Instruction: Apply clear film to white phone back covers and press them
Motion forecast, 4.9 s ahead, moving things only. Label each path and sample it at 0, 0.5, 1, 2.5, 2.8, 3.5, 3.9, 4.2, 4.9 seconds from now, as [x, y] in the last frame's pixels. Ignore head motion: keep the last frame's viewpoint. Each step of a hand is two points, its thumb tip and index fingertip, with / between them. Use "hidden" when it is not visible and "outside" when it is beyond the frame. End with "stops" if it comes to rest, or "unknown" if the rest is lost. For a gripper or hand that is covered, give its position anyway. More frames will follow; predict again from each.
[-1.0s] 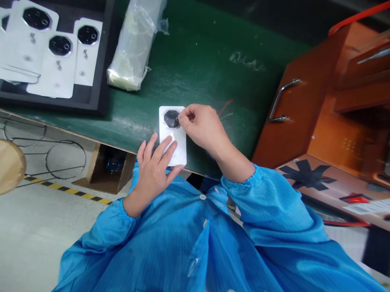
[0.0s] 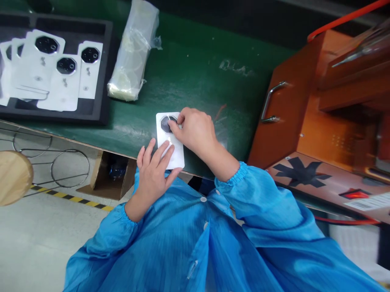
white phone back cover: [170, 140] [163, 140] [329, 228] outside outside outside outside outside [385, 123]
white phone back cover: hidden hidden hidden hidden outside [290, 213] [274, 211] [280, 201] [302, 191]
left hand: [180, 167]/[175, 148] [150, 160]/[145, 138] [309, 139]/[275, 132] unknown
right hand: [172, 123]/[178, 123] [166, 173]/[167, 152] outside outside outside outside outside outside outside

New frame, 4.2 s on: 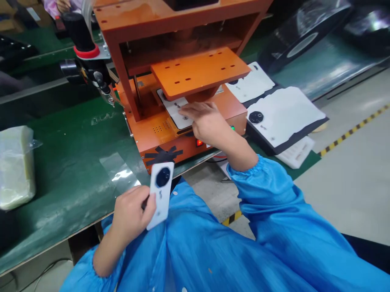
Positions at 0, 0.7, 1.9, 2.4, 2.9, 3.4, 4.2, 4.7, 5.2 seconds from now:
white phone back cover: [160, 195] [175, 173] hidden hidden hidden hidden hidden hidden hidden
white phone back cover: outside outside outside outside outside [75, 194] [69, 199] stops
left hand: [154, 194]/[151, 206] [168, 178]/[165, 189] [141, 208]/[140, 198] [7, 233]/[11, 226] outside [85, 182]/[75, 173] [113, 170]/[114, 172] [113, 172]/[118, 170] [107, 188]/[105, 167]
right hand: [194, 121]/[178, 113] [237, 142]/[228, 129] unknown

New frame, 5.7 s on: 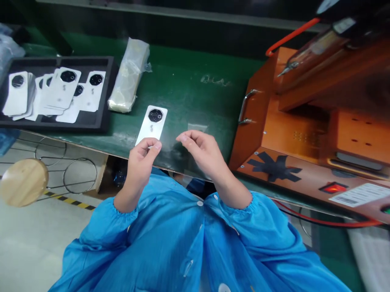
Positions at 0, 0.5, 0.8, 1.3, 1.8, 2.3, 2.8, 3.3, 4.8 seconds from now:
white phone back cover: [151, 128] [161, 143] [163, 145] [162, 146] [162, 145] [162, 145] [159, 151] [256, 185] outside
small clear film piece: [174, 140] [166, 128] [159, 131] [160, 132] [160, 132] [160, 131] hidden hidden hidden
left hand: [161, 144]/[161, 149] [164, 162]/[159, 145] [170, 170]/[163, 150] [169, 170]/[162, 149] unknown
right hand: [178, 136]/[179, 143] [169, 125]/[172, 132] [164, 129]/[168, 136] [165, 130]/[167, 135] [167, 131]/[167, 135] [166, 131]/[166, 128] [170, 169]/[164, 156] [280, 223]/[266, 199] outside

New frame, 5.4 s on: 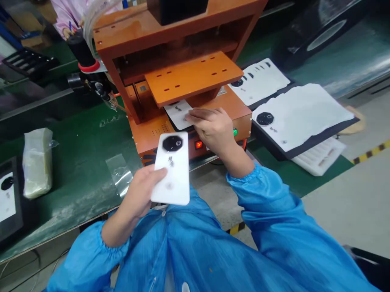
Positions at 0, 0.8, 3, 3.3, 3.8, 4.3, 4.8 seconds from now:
white phone back cover: [172, 168] [164, 191] hidden hidden hidden hidden hidden
clear film backing sheet: [121, 175] [121, 175] [121, 175] [123, 175] [117, 190] [103, 194] [96, 210]
left hand: [174, 172]/[174, 178] [157, 202]/[157, 210] [110, 168]/[108, 160] [117, 170]/[115, 160] [116, 181]/[114, 174] [102, 199]/[106, 195] [95, 208]/[98, 200]
right hand: [194, 120]/[184, 120] [213, 124]/[198, 113] [153, 193]/[149, 193] [118, 187]/[114, 184] [119, 182]/[116, 164] [102, 191]/[109, 172] [98, 202]/[97, 195]

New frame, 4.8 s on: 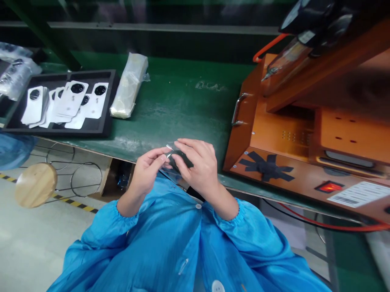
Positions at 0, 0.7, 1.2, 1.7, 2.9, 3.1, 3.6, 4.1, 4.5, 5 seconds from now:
white phone back cover: [97, 100] [97, 100] [97, 100] [97, 100] [98, 103] [90, 100] [171, 152] [176, 155] stops
clear film backing sheet: [171, 159] [158, 169] [114, 180] hidden hidden hidden hidden hidden hidden hidden
small clear film piece: hidden [165, 166] [169, 156] [154, 172] [174, 168] [177, 164] [193, 149] [175, 142] stops
left hand: [167, 156]/[169, 150] [158, 173]/[169, 168] [119, 166]/[115, 163] [140, 168]/[151, 173] [106, 107]/[93, 101] [81, 93]/[77, 95] [168, 158]/[167, 141] [170, 165]/[169, 153] stops
right hand: [175, 153]/[172, 145] [170, 162]/[162, 163] [174, 152]/[171, 149] [167, 174]/[154, 178] [176, 162]/[177, 166] [182, 159]/[182, 165] [198, 147]/[199, 152] [182, 141]/[183, 148] stops

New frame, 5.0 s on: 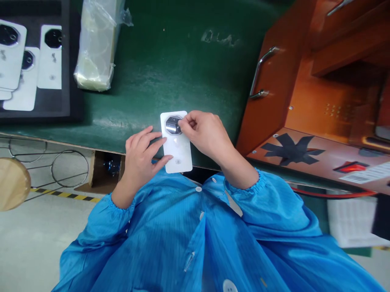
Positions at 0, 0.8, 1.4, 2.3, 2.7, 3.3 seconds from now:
white phone back cover: [176, 142] [177, 142] [177, 142] [181, 142] [380, 253] outside
left hand: [172, 155]/[168, 140] [172, 155]/[167, 141] [171, 155]/[166, 140] [154, 129]/[159, 127] outside/[356, 110] unknown
right hand: [182, 124]/[183, 130] [179, 124]/[182, 129] [176, 123]/[182, 128] [176, 173]/[174, 161] outside/[355, 263] outside

